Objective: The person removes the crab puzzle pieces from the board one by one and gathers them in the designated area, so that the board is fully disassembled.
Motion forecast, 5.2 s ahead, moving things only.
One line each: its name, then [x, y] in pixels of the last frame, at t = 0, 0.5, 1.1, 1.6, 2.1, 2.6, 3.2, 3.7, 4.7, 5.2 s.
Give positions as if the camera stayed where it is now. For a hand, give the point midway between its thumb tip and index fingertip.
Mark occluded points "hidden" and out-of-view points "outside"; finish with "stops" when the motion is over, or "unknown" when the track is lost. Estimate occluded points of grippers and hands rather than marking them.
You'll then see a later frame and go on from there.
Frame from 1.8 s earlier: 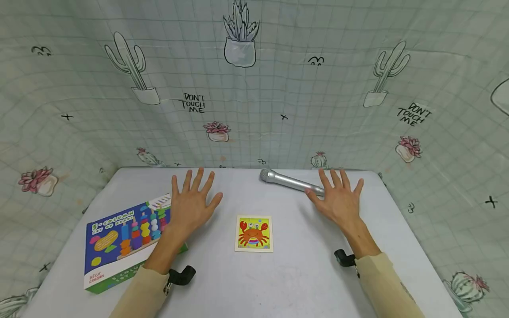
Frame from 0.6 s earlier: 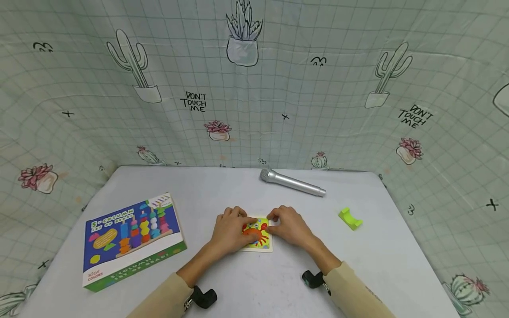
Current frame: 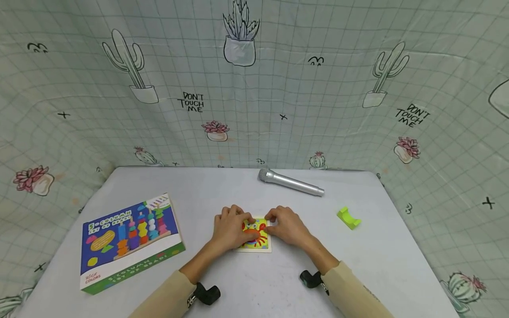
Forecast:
puzzle piece with crab's right claw: [262, 225] [262, 225] [262, 223] [283, 218] [308, 220] stops
right hand: [267, 224] [267, 224] [267, 219] [286, 212] [311, 214] [311, 215] [310, 215] [308, 215] [260, 224] [261, 223]

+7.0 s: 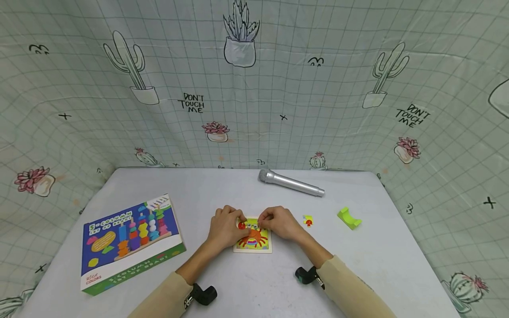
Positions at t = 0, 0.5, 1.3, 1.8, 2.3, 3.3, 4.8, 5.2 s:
puzzle piece with crab's eyes: [254, 223] [263, 221] [294, 218] [294, 218] [294, 218] [294, 222] stops
right hand: [261, 223] [271, 217] [300, 214] [300, 214] [300, 214] [300, 216] [299, 216] [286, 214]

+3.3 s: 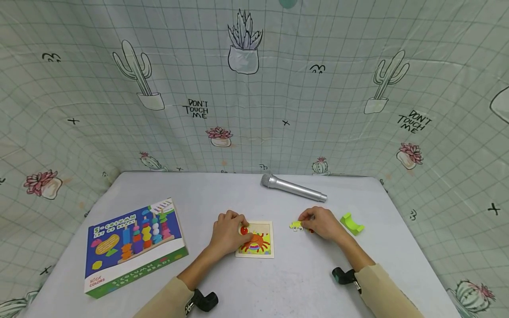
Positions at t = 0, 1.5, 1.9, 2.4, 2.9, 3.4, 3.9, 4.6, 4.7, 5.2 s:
right hand: [302, 221] [302, 221] [288, 218] [257, 230] [254, 230] [256, 228] [255, 225] [252, 223] [251, 224] [256, 221]

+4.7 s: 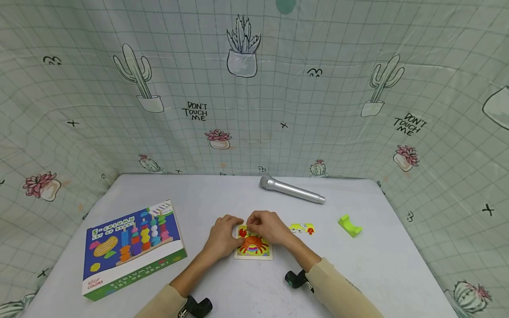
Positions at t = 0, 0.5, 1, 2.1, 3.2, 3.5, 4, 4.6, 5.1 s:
puzzle piece with crab's left claw: [243, 231] [248, 228] [266, 224] [282, 227] stops
right hand: [250, 225] [254, 222] [271, 219] [287, 222] [287, 222] [288, 221] [288, 222] [287, 222] [284, 226]

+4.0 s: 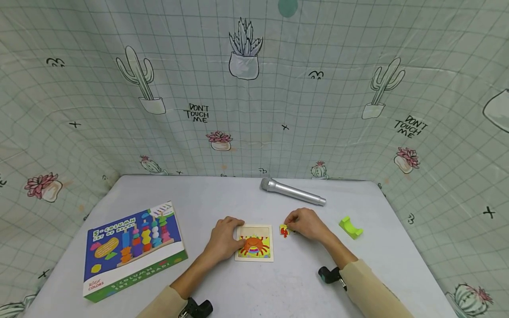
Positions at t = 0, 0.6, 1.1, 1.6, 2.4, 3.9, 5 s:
puzzle piece with crab's legs: [266, 242] [266, 242] [266, 242] [266, 242] [266, 242] [266, 243] [285, 235]
left hand: [247, 231] [247, 231] [247, 231] [252, 236] [257, 244] stops
right hand: [288, 224] [287, 224] [285, 228] [274, 234] [270, 241] [270, 239] [292, 234]

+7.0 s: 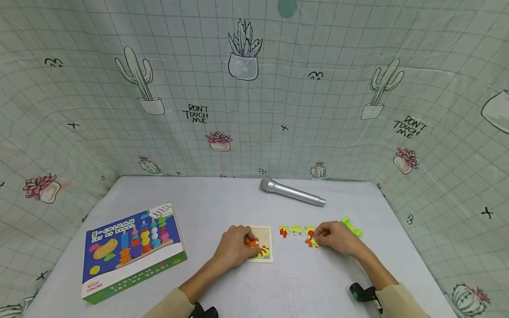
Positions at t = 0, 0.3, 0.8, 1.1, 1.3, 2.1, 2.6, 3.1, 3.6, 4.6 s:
right hand: [317, 238] [317, 237] [316, 237] [316, 238] [316, 238] [314, 235] [290, 235] [266, 239] [258, 239] [259, 237]

